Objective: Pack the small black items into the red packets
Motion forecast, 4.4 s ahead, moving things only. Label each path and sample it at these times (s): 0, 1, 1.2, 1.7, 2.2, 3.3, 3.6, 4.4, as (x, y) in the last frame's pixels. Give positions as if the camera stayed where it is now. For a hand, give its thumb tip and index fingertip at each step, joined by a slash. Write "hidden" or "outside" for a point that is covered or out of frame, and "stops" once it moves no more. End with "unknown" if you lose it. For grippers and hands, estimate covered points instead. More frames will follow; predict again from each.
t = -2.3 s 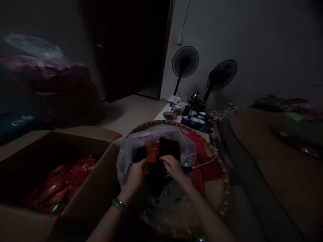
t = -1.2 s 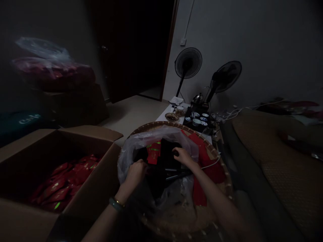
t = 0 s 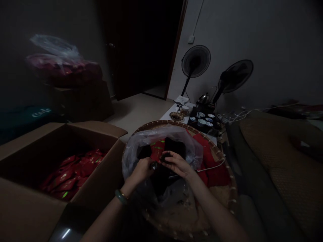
right hand: (166, 160)/(164, 154) (160, 169)/(155, 168) (159, 168)/(154, 165) (159, 175)/(156, 172) (174, 161)/(169, 157) (164, 168)/(163, 166) (161, 165)/(158, 161) (164, 167)/(163, 160)

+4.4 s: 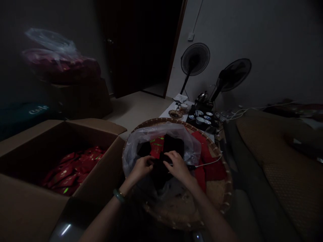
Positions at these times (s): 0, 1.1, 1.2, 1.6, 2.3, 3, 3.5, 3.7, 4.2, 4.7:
red foil packet: (152, 163) (161, 164) (162, 165) (162, 167) (164, 175) (162, 173) (162, 174) (163, 174) (163, 173) (159, 171)
left hand: (152, 166)/(155, 159) (157, 172)/(160, 168) (158, 173)/(161, 169) (158, 175)/(162, 168) (165, 174)/(167, 169) (161, 163)/(160, 164) (167, 176)/(166, 171) (168, 179)/(166, 176) (165, 187)/(165, 179) (161, 177)/(162, 176)
right hand: (164, 162)/(163, 156) (163, 166)/(163, 162) (163, 167)/(162, 166) (165, 168)/(166, 171) (168, 167)/(167, 168) (163, 165)/(162, 164) (165, 163)/(165, 165) (163, 163)/(163, 163) (163, 162)/(165, 166) (166, 174)/(163, 171)

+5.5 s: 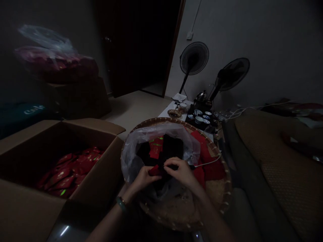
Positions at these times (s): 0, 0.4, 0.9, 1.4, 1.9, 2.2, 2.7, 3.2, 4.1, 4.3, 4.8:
red foil packet: (154, 171) (156, 172) (155, 171) (156, 170) (155, 171) (158, 173) (155, 177) (157, 180) (158, 172) (161, 172) (166, 167)
black corded heat sealer: (190, 167) (190, 167) (190, 167) (190, 167) (190, 167) (190, 167) (190, 167) (190, 167) (179, 168) (179, 168) (183, 161)
left hand: (161, 178)/(159, 177) (162, 178)/(159, 178) (163, 177)/(160, 177) (163, 178)/(161, 176) (162, 177)/(160, 176) (163, 175)/(163, 168) (162, 170)/(162, 168) (165, 184)/(160, 181) (166, 172)/(163, 169) (167, 172)/(166, 169) (175, 171)/(172, 170)
right hand: (165, 167)/(163, 167) (166, 162)/(165, 164) (164, 165)/(162, 157) (164, 163)/(163, 161) (167, 166)/(166, 153) (162, 169)/(161, 169) (161, 165)/(162, 167) (154, 166)/(159, 171) (179, 174)/(176, 161) (177, 173)/(174, 163) (181, 168)/(177, 157)

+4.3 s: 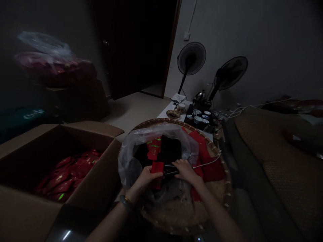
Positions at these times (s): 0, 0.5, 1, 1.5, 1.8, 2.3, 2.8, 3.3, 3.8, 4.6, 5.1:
red foil packet: (157, 174) (162, 168) (169, 170) (168, 172) (167, 170) (170, 172) (168, 176) (161, 171) (157, 179) hidden hidden
black corded heat sealer: (176, 169) (178, 162) (179, 162) (179, 161) (181, 158) (180, 161) (177, 161) (179, 168) (185, 173) stops
left hand: (163, 174)/(162, 171) (171, 173)/(169, 171) (177, 176)/(172, 172) (176, 180)/(171, 178) (174, 180)/(169, 178) (177, 176)/(173, 173) (168, 164)/(166, 170) (160, 161)/(158, 162) (155, 163)/(156, 167) (132, 157)/(134, 152) (140, 161)/(142, 158)
right hand: (175, 175)/(171, 164) (177, 170)/(174, 158) (176, 166)/(174, 161) (176, 167)/(174, 160) (180, 164)/(177, 157) (176, 164)/(174, 159) (174, 166)/(172, 159) (173, 170)/(173, 163) (162, 164)/(159, 168) (152, 159)/(150, 154) (154, 155)/(152, 154)

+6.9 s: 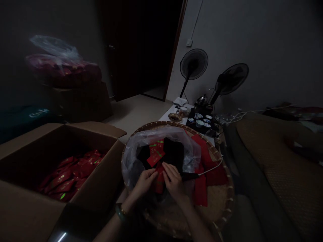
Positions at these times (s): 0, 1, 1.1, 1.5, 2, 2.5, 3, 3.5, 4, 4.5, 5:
red foil packet: (159, 179) (162, 175) (162, 175) (163, 173) (165, 174) (164, 172) (157, 169) (156, 169) stops
left hand: (160, 172)/(160, 177) (159, 175)/(164, 173) (159, 173)/(163, 171) (160, 175)/(164, 174) (160, 174)/(162, 173) (157, 171)/(157, 161) (156, 169)/(158, 162) (153, 165)/(155, 163) (152, 168)/(159, 165) (153, 169)/(159, 166) (157, 170)/(161, 167)
right hand: (165, 172)/(161, 164) (167, 168)/(167, 170) (167, 170)/(165, 172) (165, 174)/(164, 173) (166, 173)/(162, 172) (168, 176)/(164, 176) (160, 179)/(157, 178) (173, 166)/(167, 155) (172, 163)/(169, 158) (175, 159)/(172, 154) (170, 166)/(165, 156)

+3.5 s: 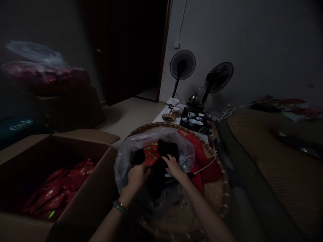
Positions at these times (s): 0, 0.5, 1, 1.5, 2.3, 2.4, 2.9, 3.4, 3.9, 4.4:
right hand: (168, 168)/(162, 157) (167, 165)/(164, 160) (169, 161)/(166, 156) (163, 169)/(157, 160) (156, 174)/(152, 171) (156, 177)/(153, 175) (155, 173)/(153, 170) (163, 171)/(159, 166) (163, 167)/(160, 165) (161, 167)/(159, 164)

